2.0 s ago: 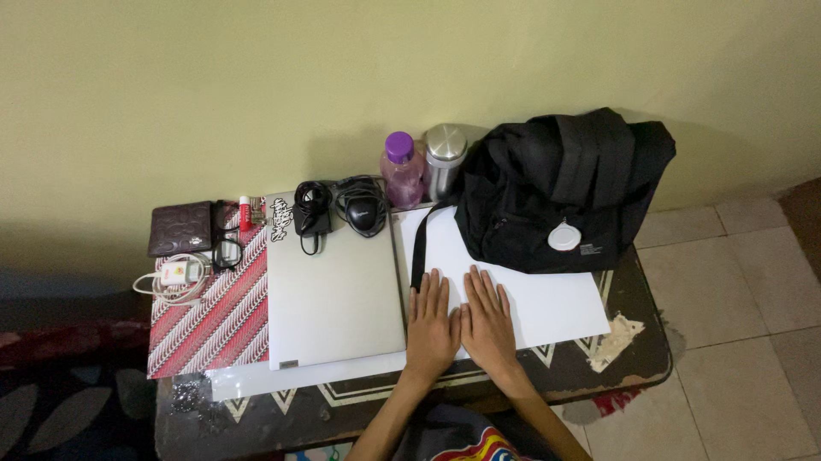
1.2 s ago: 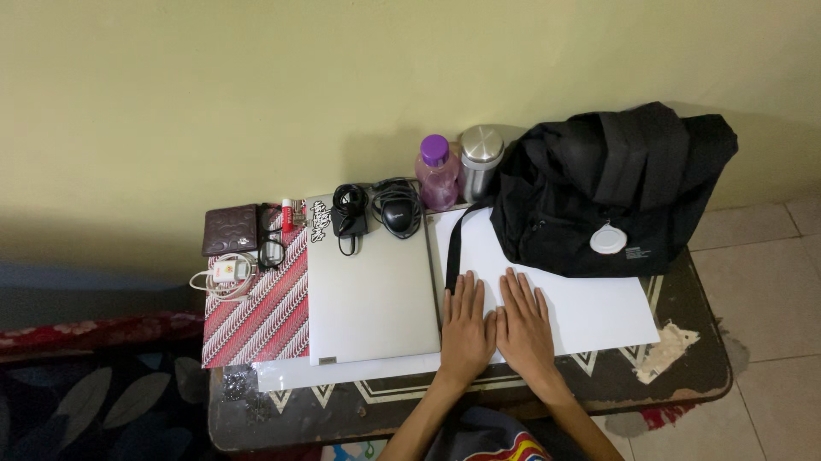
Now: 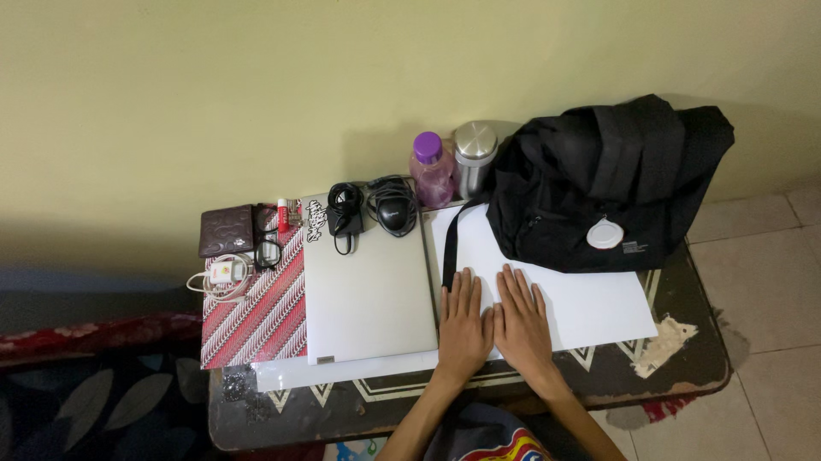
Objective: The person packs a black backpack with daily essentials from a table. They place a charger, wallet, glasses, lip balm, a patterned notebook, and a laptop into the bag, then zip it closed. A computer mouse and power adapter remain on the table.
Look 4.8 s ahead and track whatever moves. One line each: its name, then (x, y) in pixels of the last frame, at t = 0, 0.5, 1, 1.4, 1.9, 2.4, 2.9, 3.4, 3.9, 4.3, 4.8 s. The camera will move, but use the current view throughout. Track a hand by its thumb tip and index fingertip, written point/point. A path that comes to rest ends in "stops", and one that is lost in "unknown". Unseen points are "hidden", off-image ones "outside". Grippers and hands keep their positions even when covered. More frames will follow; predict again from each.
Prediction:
left hand: (489, 309)/(474, 278) (488, 309)/(474, 279) (489, 308)/(475, 278) (488, 309)/(473, 279) (457, 332)/(451, 303) (371, 340)/(356, 320) (284, 341)/(265, 325) (217, 311)/(199, 274) (223, 298)/(209, 259) (227, 298)/(199, 270) (242, 302)/(210, 276)
right hand: (498, 305)/(503, 273) (499, 305)/(503, 272) (498, 305)/(503, 272) (497, 302)/(501, 271) (468, 323)/(461, 288) (419, 330)/(410, 303) (375, 347)/(361, 322) (357, 357)/(338, 330) stops

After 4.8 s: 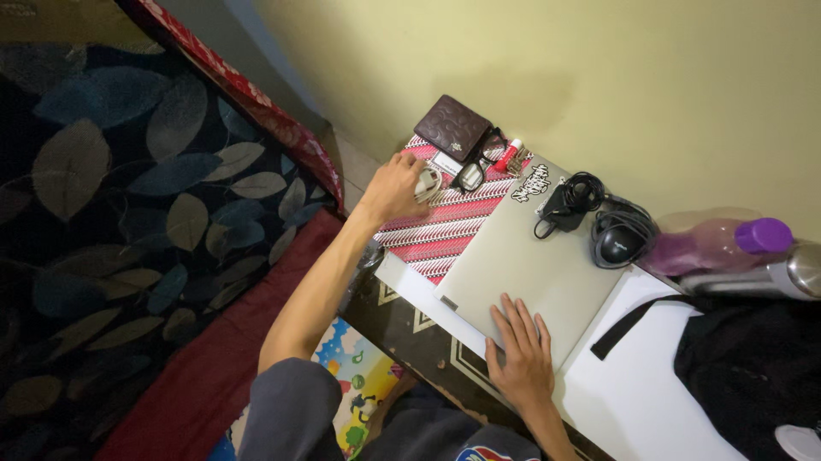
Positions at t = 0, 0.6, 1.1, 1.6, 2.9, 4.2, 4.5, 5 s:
white charger with coiled cable: (426, 183) (442, 283) (576, 369) (678, 452) (764, 431) outside outside outside
black backpack with round white tag: (759, 378) (759, 378) (759, 378) (759, 378) (759, 378) (812, 403) (820, 408) (807, 396)
left hand: (426, 207)/(423, 165) (450, 308)/(449, 265) (587, 400)/(571, 340) outside/(703, 428) (817, 402)/outside outside outside (803, 451)/outside
right hand: (490, 339)/(494, 306) (489, 349)/(499, 312) (583, 395)/(555, 365) (668, 460)/(655, 432) (744, 426)/(782, 403) outside outside outside

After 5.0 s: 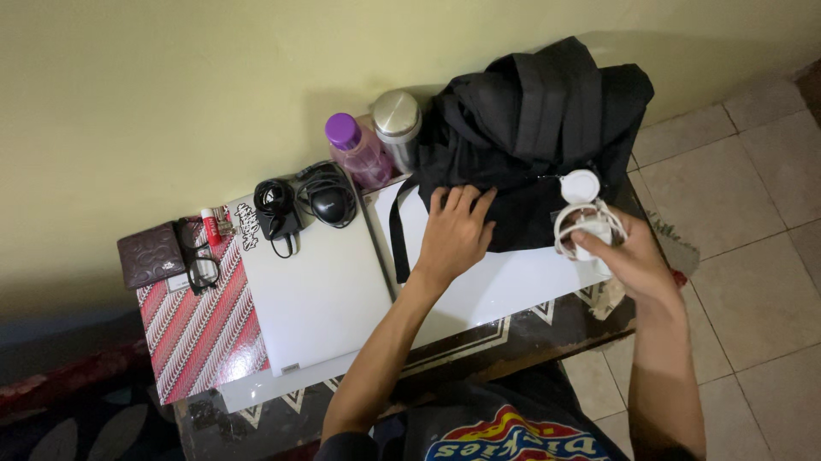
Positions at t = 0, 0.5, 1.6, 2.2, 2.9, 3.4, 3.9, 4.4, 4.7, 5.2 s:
white charger with coiled cable: (589, 233) (540, 163) hidden hidden hidden hidden hidden hidden hidden hidden
dark brown leather wallet: (151, 255) (151, 255) (151, 255) (151, 255) (151, 255) (151, 255) (151, 255) (151, 255) (145, 245) (116, 260)
black backpack with round white tag: (534, 145) (531, 148) (527, 164) (531, 166) (535, 157) (523, 147) stops
left hand: (491, 224)/(492, 192) (492, 248)/(491, 234) (485, 252)/(480, 241) (477, 248)/(476, 233) (464, 251)/(462, 234) (347, 306)/(336, 298) (198, 326)/(185, 324) (123, 282)/(100, 297) (119, 266)/(100, 289) (85, 286)/(74, 300)
right hand: (574, 235)/(572, 220) (531, 177)/(527, 145) (495, 233)/(493, 231) (489, 229)/(479, 231) (492, 237)/(485, 204) (373, 314)/(363, 304) (288, 345)/(277, 342) (245, 346)/(235, 343) (243, 342)/(234, 337) (242, 341)/(233, 336)

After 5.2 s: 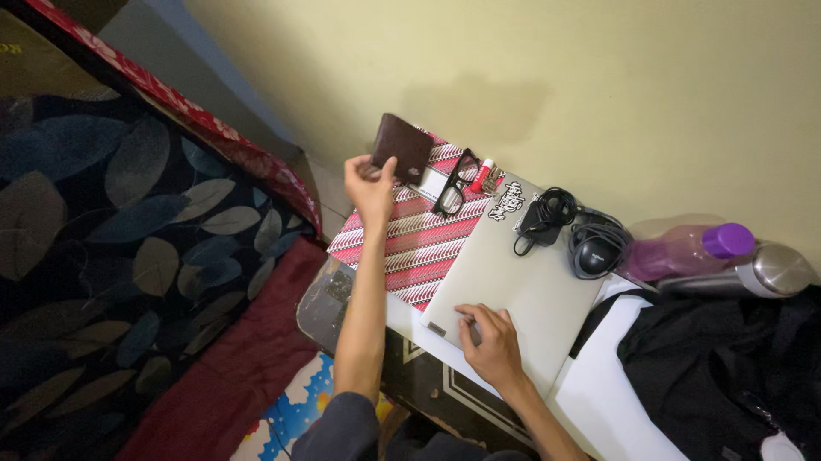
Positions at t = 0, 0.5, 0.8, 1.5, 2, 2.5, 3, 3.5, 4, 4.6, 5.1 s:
dark brown leather wallet: (403, 149) (423, 240) (479, 306) (594, 395) (667, 455) outside (746, 435) (757, 447) (754, 445) hidden hidden
black backpack with round white tag: (732, 374) (732, 374) (732, 374) (732, 374) (732, 374) (718, 369) (716, 373) (722, 385) (748, 406) (755, 402) (768, 399)
left hand: (392, 158)/(372, 157) (400, 259)/(382, 248) (461, 324)/(447, 304) (609, 423)/(614, 384) outside/(737, 453) outside/(775, 457) outside outside outside outside/(790, 457) (767, 436)/(792, 431)
right hand: (460, 321)/(458, 311) (477, 318)/(480, 293) (520, 325)/(520, 299) (640, 426)/(651, 411) outside outside outside outside outside outside outside

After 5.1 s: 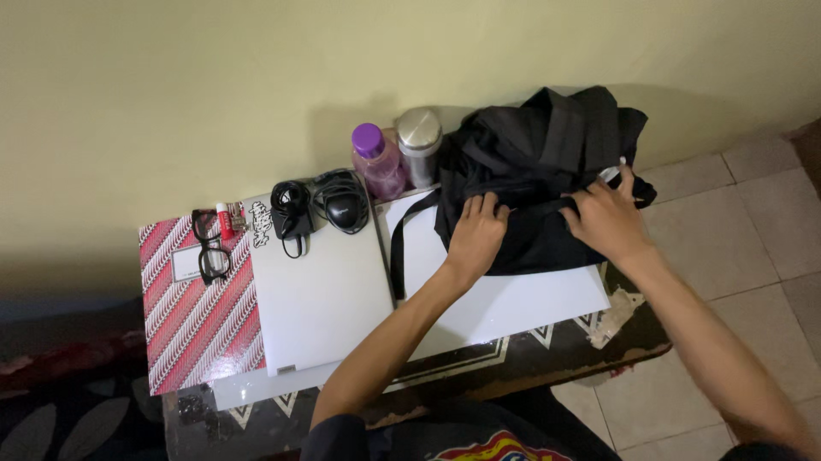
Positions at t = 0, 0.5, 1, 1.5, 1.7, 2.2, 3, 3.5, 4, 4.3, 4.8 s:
black-framed glasses: (210, 246) (210, 246) (210, 246) (210, 246) (210, 246) (203, 241) (282, 293) (375, 279) (542, 220) (559, 187) (507, 196)
left hand: (492, 225)/(500, 209) (470, 286)/(470, 270) (332, 322)/(322, 315) (222, 300)/(185, 304) (214, 274)/(162, 275) (208, 260)/(175, 258) (268, 329)/(239, 304) (353, 315)/(342, 276) (470, 266)/(469, 225) (510, 247)/(515, 205) (266, 214)/(256, 207)
right hand: (566, 212)/(572, 200) (544, 227)/(549, 220) (400, 307)/(395, 302) (324, 357)/(323, 354) (323, 352)/(321, 350) (323, 348)/(322, 348) (319, 325)/(308, 271) (387, 296)/(368, 262) (515, 237)/(541, 211) (537, 202)/(551, 180) (517, 226)/(508, 208)

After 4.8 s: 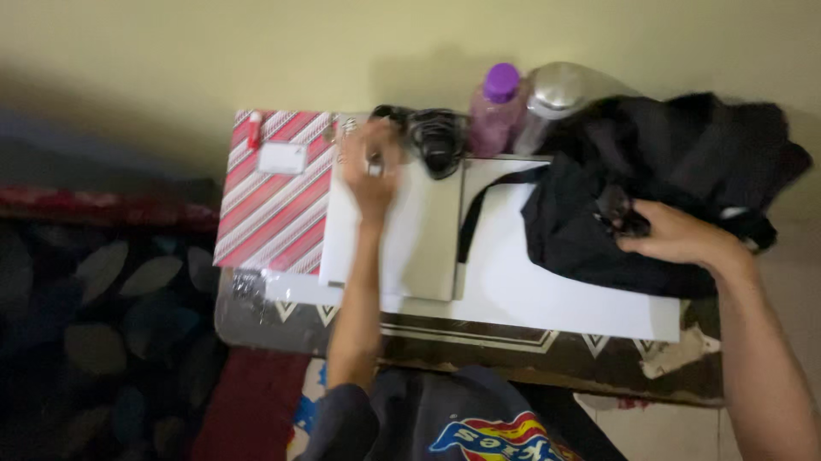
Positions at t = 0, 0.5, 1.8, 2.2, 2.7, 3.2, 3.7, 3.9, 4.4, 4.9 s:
black-framed glasses: (618, 213) (642, 238) (569, 235) (589, 255) (607, 282) (594, 278) (574, 273) (587, 265) (644, 296) (670, 307)
red lip balm with white cap: (254, 129) (244, 135) (331, 152) (469, 191) (595, 243) (645, 253) (652, 254) (730, 250) (735, 224) hidden
left hand: (391, 141)/(386, 130) (258, 142)/(248, 138) (344, 167)/(335, 152) (458, 203)/(482, 200) (571, 253)/(582, 255) (609, 308)/(614, 233) (632, 293)/(620, 271) (638, 298)/(613, 277) (663, 314)/(660, 283) (680, 321)/(678, 291)
right hand: (621, 246)/(616, 225) (621, 263)/(634, 227) (530, 253)/(542, 226) (546, 280)/(553, 249) (589, 309)/(599, 255) (591, 307)/(610, 271) (591, 316)/(616, 258) (687, 279)/(698, 256) (715, 233)/(743, 210) (738, 246)/(728, 222)

